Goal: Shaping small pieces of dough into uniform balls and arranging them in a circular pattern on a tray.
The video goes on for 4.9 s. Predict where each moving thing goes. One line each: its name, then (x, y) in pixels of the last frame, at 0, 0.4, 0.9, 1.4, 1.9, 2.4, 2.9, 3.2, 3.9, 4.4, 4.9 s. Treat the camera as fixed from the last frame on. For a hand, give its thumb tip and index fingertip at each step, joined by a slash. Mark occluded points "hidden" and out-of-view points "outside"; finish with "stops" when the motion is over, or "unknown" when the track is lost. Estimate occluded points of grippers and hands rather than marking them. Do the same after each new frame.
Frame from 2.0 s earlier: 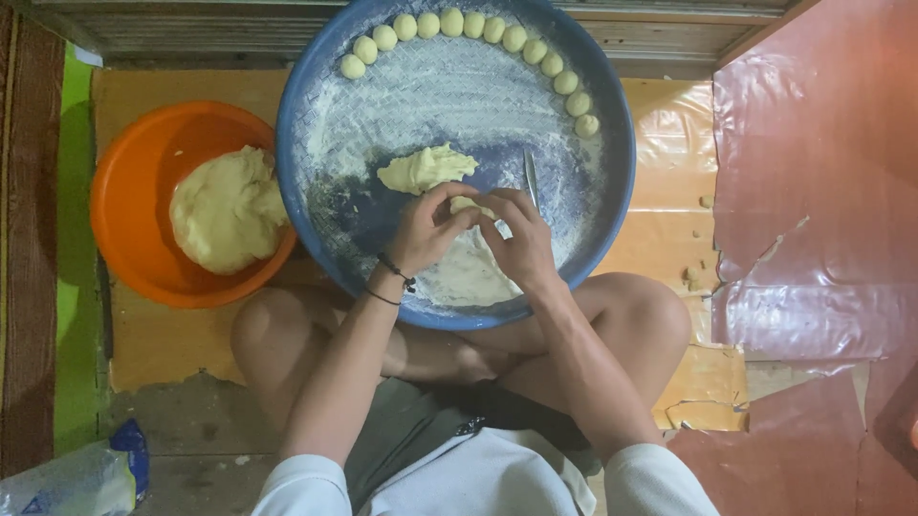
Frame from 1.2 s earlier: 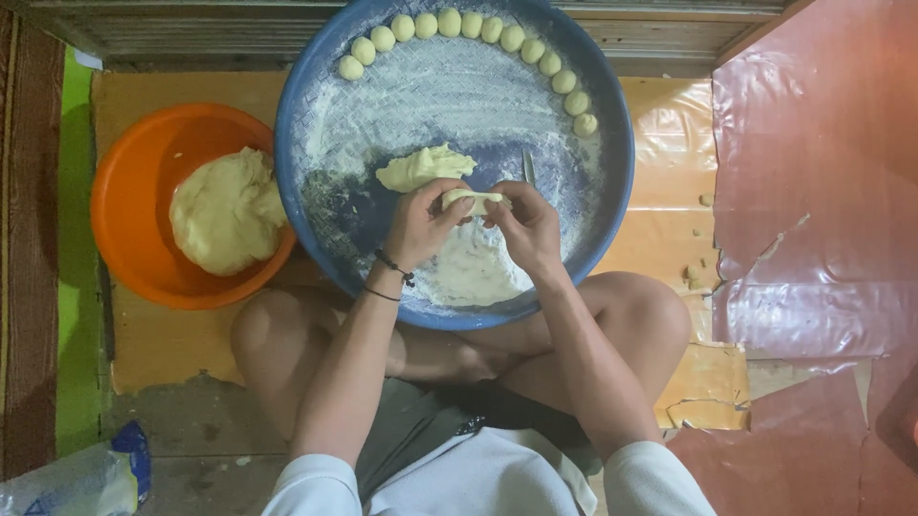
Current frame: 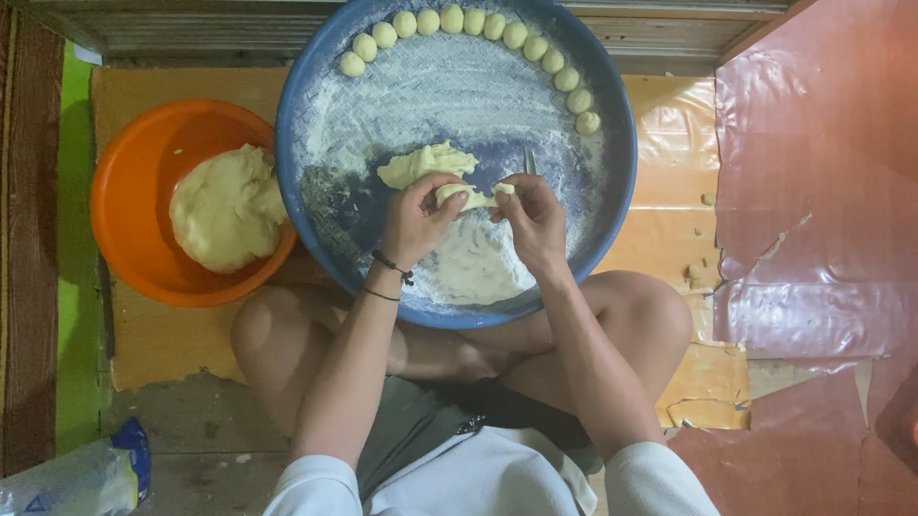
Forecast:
small piece of pale dough: (466, 196) (466, 195) (462, 196) (394, 165) (390, 165) (452, 195) (475, 194) (473, 199) (476, 200) (474, 202) (483, 208)
left hand: (461, 192)/(460, 185) (462, 191)/(463, 182) (462, 194)/(461, 185) (399, 162)/(392, 151) (397, 161)/(392, 152) (460, 195)/(456, 169) (466, 203)/(469, 184) (474, 209)/(475, 183) (472, 206)/(473, 185) (468, 201)/(464, 194) (477, 215)/(477, 187)
right hand: (504, 193)/(502, 185) (491, 207)/(488, 185) (492, 204)/(496, 195) (502, 191)/(499, 163) (446, 194)/(434, 177) (476, 205)/(473, 188) (493, 197)/(489, 179) (491, 197)/(490, 187) (483, 210)/(479, 189) (487, 200)/(486, 187) (503, 198)/(504, 181)

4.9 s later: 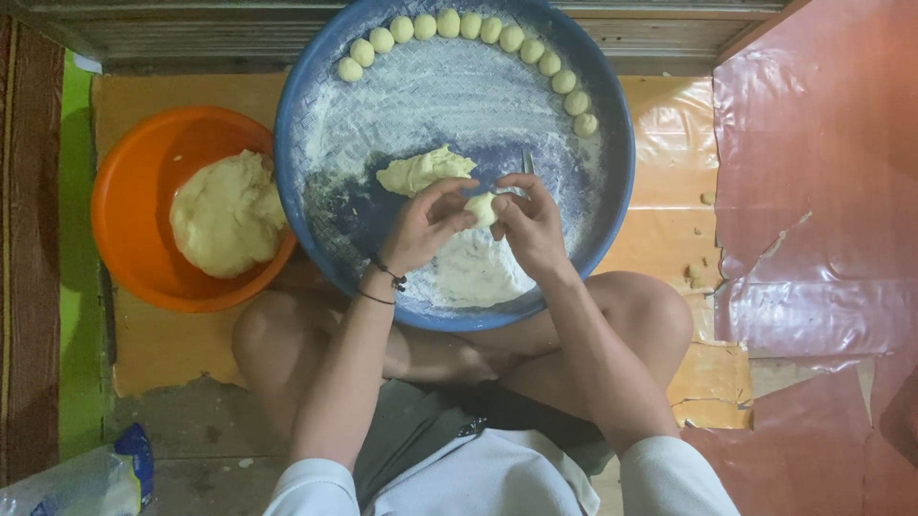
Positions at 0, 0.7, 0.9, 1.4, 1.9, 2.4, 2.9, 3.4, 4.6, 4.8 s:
small piece of pale dough: (480, 209) (475, 204) (480, 206) (461, 217) (469, 207) (469, 203) (477, 210) (467, 199) (480, 206) (481, 204)
left hand: (474, 216)/(474, 188) (474, 217)/(472, 194) (481, 229)/(475, 182) (414, 175)/(412, 155) (419, 174)/(423, 163) (466, 204)/(460, 200) (471, 215)/(468, 202) (471, 209)/(460, 181) (468, 212)/(474, 195) (466, 211)/(472, 194)
right hand: (500, 199)/(501, 182) (476, 217)/(483, 191) (489, 208)/(490, 195) (467, 218)/(470, 202) (483, 206)/(481, 189) (474, 214)/(478, 194) (496, 200)/(500, 185) (480, 210)/(477, 194) (501, 201)/(501, 187) (504, 200)/(507, 182)

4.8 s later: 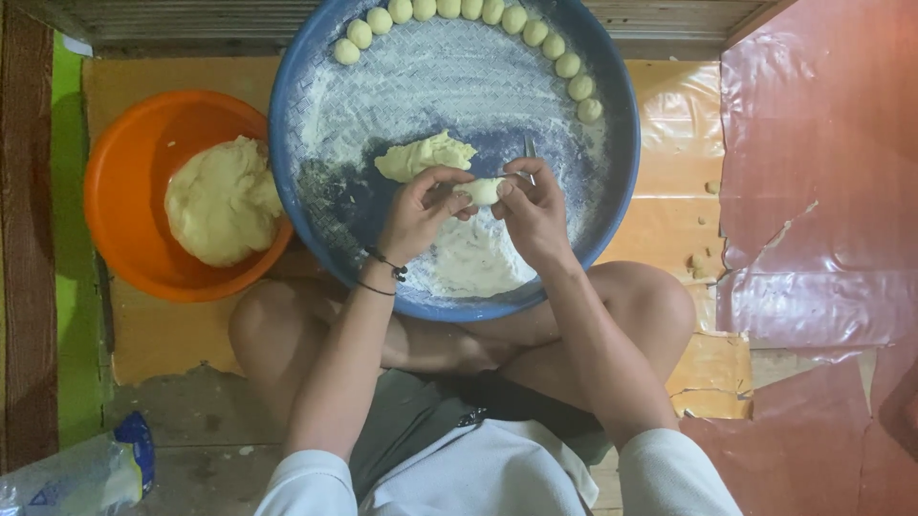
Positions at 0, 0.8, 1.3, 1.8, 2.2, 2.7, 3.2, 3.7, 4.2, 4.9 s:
small piece of pale dough: (480, 191) (469, 187) (474, 183) (473, 190) (464, 193) (479, 195) (472, 198) (461, 208) (472, 200) (470, 195)
left hand: (465, 197)/(471, 180) (469, 198)/(466, 170) (472, 193)/(468, 166) (471, 194)/(470, 166) (455, 184)/(463, 181) (465, 192)/(468, 185) (448, 179)/(450, 163) (417, 162)/(427, 159) (467, 186)/(462, 161) (470, 194)/(462, 194)
right hand: (505, 185)/(507, 167) (471, 204)/(470, 181) (480, 189)/(477, 185) (475, 195)/(471, 191) (477, 195)/(477, 185) (490, 191)/(485, 182) (480, 194)/(480, 188) (454, 219)/(460, 199) (473, 200)/(478, 184) (482, 195)/(483, 186)

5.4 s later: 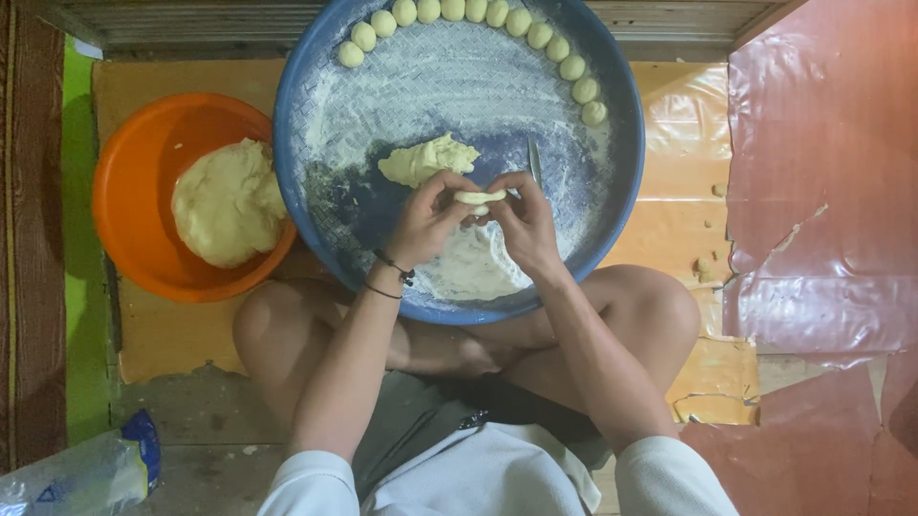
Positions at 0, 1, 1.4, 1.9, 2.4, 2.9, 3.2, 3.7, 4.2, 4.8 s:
left hand: (471, 202)/(477, 194) (467, 204)/(475, 190) (471, 206)/(471, 183) (461, 203)/(466, 183) (466, 196)/(458, 189) (466, 196)/(468, 182) (463, 191)/(459, 183) (470, 195)/(464, 184) (469, 197)/(459, 194) (476, 203)/(467, 183)
right hand: (496, 194)/(490, 190) (505, 187)/(495, 177) (487, 193)/(480, 188) (475, 201)/(477, 172) (477, 200)/(491, 174) (496, 189)/(497, 173) (484, 195)/(493, 180) (491, 195)/(494, 188) (496, 189)/(497, 180) (498, 196)/(481, 183)

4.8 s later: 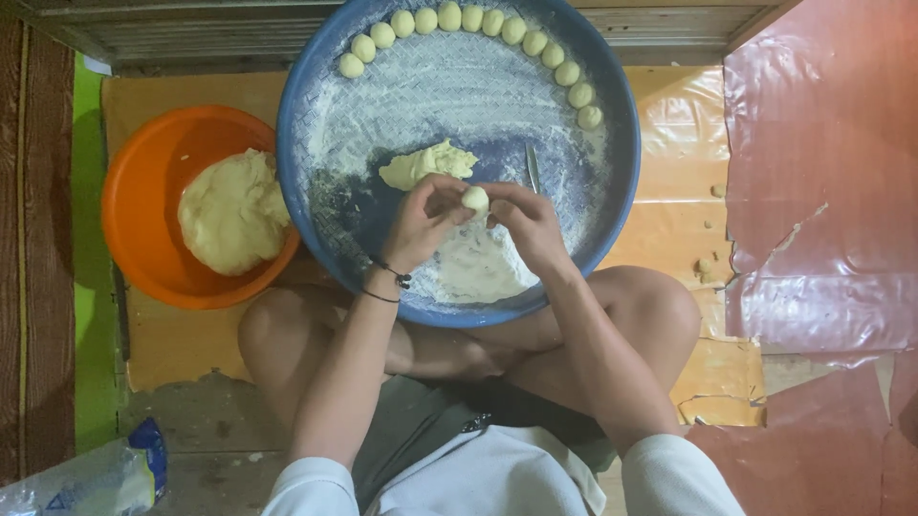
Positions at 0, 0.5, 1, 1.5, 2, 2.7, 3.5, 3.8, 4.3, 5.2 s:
left hand: (475, 209)/(466, 189) (469, 205)/(453, 197) (468, 209)/(458, 202) (473, 216)/(453, 205) (463, 203)/(461, 195) (480, 221)/(481, 195) (469, 208)/(466, 197) (465, 197)/(468, 190) (469, 211)/(471, 194) (473, 208)/(466, 184)
right hand: (496, 201)/(480, 189) (482, 204)/(487, 192) (494, 195)/(485, 198) (489, 198)/(476, 216) (483, 204)/(488, 190) (498, 197)/(495, 193) (486, 200)/(485, 186) (488, 202)/(492, 193) (499, 197)/(492, 192) (481, 207)/(482, 190)

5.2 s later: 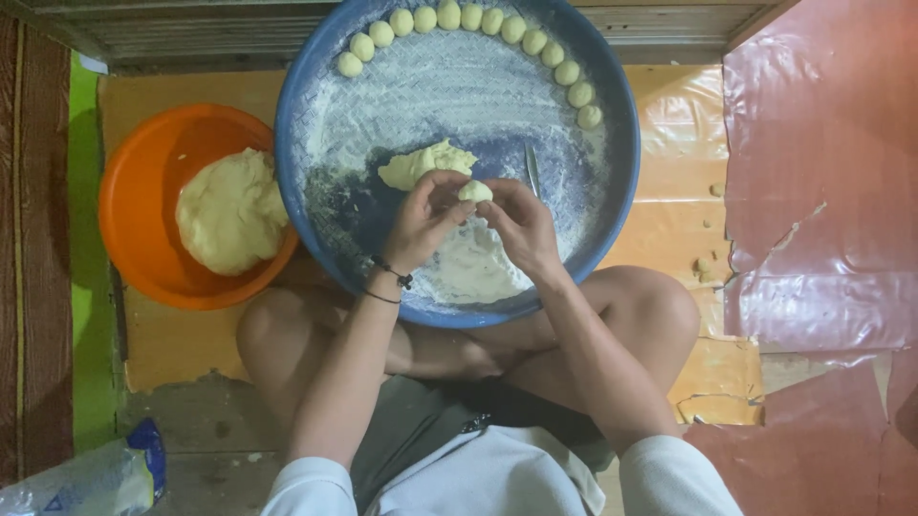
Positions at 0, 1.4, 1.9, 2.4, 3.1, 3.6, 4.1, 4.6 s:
left hand: (473, 206)/(466, 182) (474, 214)/(462, 193) (472, 209)/(468, 193) (475, 221)/(462, 206) (480, 214)/(473, 191) (470, 202)/(456, 184) (475, 209)/(476, 203) (472, 204)/(472, 190)
right hand: (481, 205)/(482, 188) (492, 212)/(472, 202) (490, 201)/(493, 193) (491, 202)/(481, 198) (491, 202)/(490, 188) (479, 211)/(479, 207) (478, 213)/(492, 183) (479, 208)/(487, 175)

